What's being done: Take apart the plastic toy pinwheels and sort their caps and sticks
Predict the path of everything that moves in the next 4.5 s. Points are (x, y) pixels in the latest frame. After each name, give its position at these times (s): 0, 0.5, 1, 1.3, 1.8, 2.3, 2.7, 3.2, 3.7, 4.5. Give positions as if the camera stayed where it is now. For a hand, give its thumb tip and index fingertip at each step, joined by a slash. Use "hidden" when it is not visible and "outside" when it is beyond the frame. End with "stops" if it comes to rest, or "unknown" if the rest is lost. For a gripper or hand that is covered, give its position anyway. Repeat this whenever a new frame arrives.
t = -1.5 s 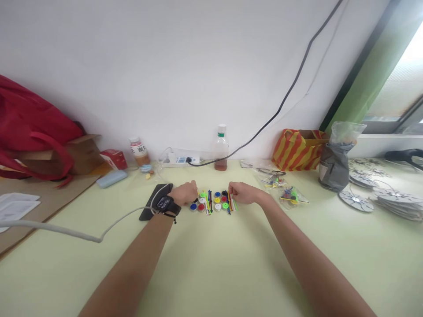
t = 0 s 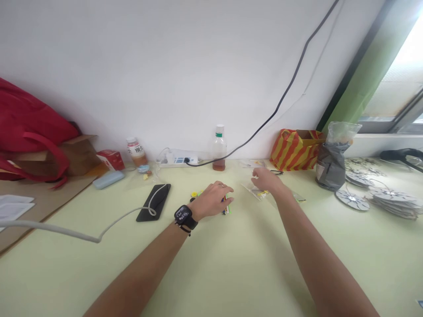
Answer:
clear plastic bag: (258, 190) (259, 192) (258, 193) (260, 190) (252, 180) (261, 165) (255, 168) (253, 169) (256, 167) (262, 165)
left hand: (233, 198)/(235, 194) (238, 193)/(238, 194) (250, 180)/(249, 175) (241, 186)/(239, 177) (248, 203)/(246, 188) (250, 202)/(248, 192) (246, 199)/(249, 194) (247, 204)/(249, 198) (246, 200)/(248, 202) (241, 199)/(245, 195)
right hand: (253, 181)/(253, 178) (264, 185)/(265, 185) (263, 183)/(265, 187) (260, 175)/(260, 179) (261, 163)/(258, 160) (278, 162)/(275, 159) (251, 179)/(259, 174) (248, 176)/(248, 179) unknown

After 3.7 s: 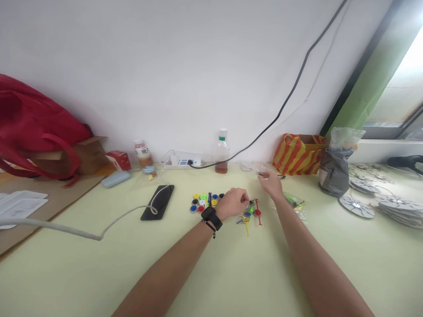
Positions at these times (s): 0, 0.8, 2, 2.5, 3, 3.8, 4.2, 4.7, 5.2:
white pinwheel stick: hidden (245, 197) (226, 181) (242, 192) (246, 192) (240, 202) (246, 206) hidden hidden
black pinwheel stick: hidden hidden (260, 194) hidden hidden (261, 194) (261, 190) (250, 181) (246, 192)
black round cap: hidden hidden hidden hidden hidden (267, 195) (267, 194) (251, 186) hidden
left hand: (248, 203)/(249, 205) (242, 202)/(247, 198) (238, 185)/(235, 184) (246, 197)/(244, 193) (243, 202)/(241, 198) (235, 202)/(236, 200) (246, 207)/(245, 204) (253, 197)/(255, 187) (247, 196)/(249, 194)

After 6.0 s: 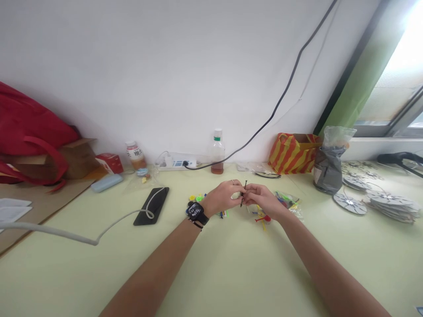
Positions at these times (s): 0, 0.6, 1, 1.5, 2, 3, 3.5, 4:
green pinwheel stick: hidden hidden (267, 206) (262, 203) (258, 200) (247, 191) (248, 191) (245, 194)
green round cap: hidden hidden hidden hidden hidden (250, 196) (244, 193) (241, 198)
left hand: (241, 198)/(248, 196) (237, 200)/(240, 200) (236, 199)/(239, 198) (230, 200)/(233, 194) (233, 191)/(234, 187) (247, 191)/(250, 188) (245, 197)/(252, 196) (241, 202)/(242, 200)
right hand: (245, 197)/(243, 196) (256, 193)/(254, 192) (268, 200)/(270, 201) (260, 197)/(264, 199) (263, 195)/(263, 200) (247, 188)/(244, 186) (249, 195)/(251, 196) (246, 199)/(247, 199)

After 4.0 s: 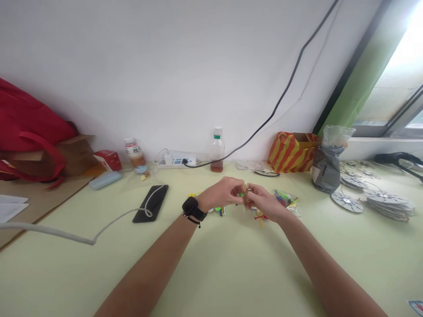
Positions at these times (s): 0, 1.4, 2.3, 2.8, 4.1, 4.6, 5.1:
green pinwheel stick: (245, 192) hidden (245, 202) stops
yellow pinwheel stick: hidden hidden (264, 209) (267, 198) hidden (268, 180) (249, 189)
green round cap: (241, 195) hidden (229, 201) stops
yellow round cap: hidden hidden (265, 209) (268, 197) hidden (269, 181) (259, 184)
left hand: (241, 200)/(242, 198) (232, 204)/(232, 197) (232, 195)/(231, 192) (233, 196)/(232, 194) (237, 201)/(237, 196) (232, 203)/(233, 195) (253, 199)/(250, 191)
right hand: (246, 197)/(247, 197) (242, 201)/(235, 195) (265, 206)/(264, 208) (270, 198)/(271, 200) (266, 202)/(268, 204) (265, 181)/(265, 187) (247, 181)/(247, 189)

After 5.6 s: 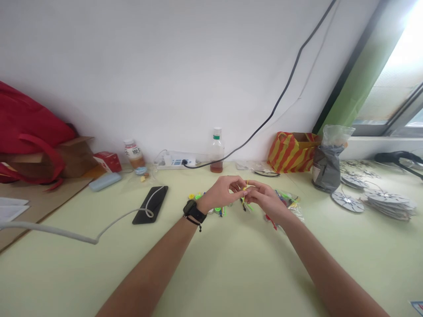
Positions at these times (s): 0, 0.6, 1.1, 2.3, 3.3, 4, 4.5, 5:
yellow pinwheel stick: (248, 187) (254, 187) (258, 208) (244, 203) stops
red pinwheel stick: (268, 218) (268, 218) (268, 218) hidden (272, 216) (245, 188) (247, 187) (248, 205)
yellow round cap: (246, 188) (240, 203) hidden (235, 202) stops
red round cap: (269, 216) (269, 216) (269, 216) hidden (272, 215) (242, 191) (239, 202) (235, 212)
left hand: (248, 192)/(248, 191) (243, 208)/(242, 206) (239, 207)/(241, 197) (232, 203)/(232, 196) (232, 197)/(232, 192) (247, 198)/(248, 193) (243, 206)/(238, 204) (235, 217)/(237, 216)
right hand: (247, 193)/(242, 188) (252, 189)/(248, 188) (258, 202)/(261, 204) (243, 203)/(242, 203) (271, 216)/(280, 218) (245, 195)/(244, 195) (249, 196)/(244, 195) (261, 198)/(266, 203)

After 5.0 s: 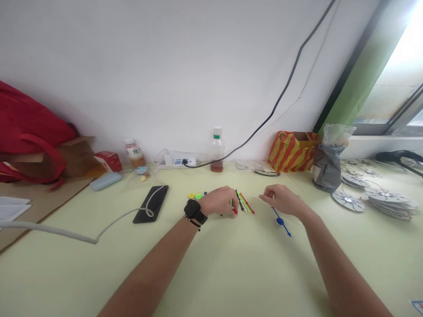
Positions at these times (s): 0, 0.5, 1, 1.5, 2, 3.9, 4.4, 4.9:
blue pinwheel stick: (281, 222) (274, 210) (249, 193) (253, 196) (249, 199) (244, 203) (244, 203) hidden
red round cap: (235, 211) hidden hidden hidden hidden (228, 207) stops
blue round cap: (280, 221) (273, 208) (247, 194) (239, 212) (237, 207) stops
left hand: (235, 216)/(237, 215) (232, 210)/(234, 200) (249, 201)/(250, 199) (239, 217)/(243, 216) (238, 211)/(241, 209) (219, 184)/(221, 185) (210, 188)/(210, 188) (208, 193)/(207, 194)
right hand: (261, 198)/(266, 203) (275, 211)/(272, 213) (250, 198)/(249, 197) (256, 200)/(250, 195) (254, 202)/(251, 203) unknown

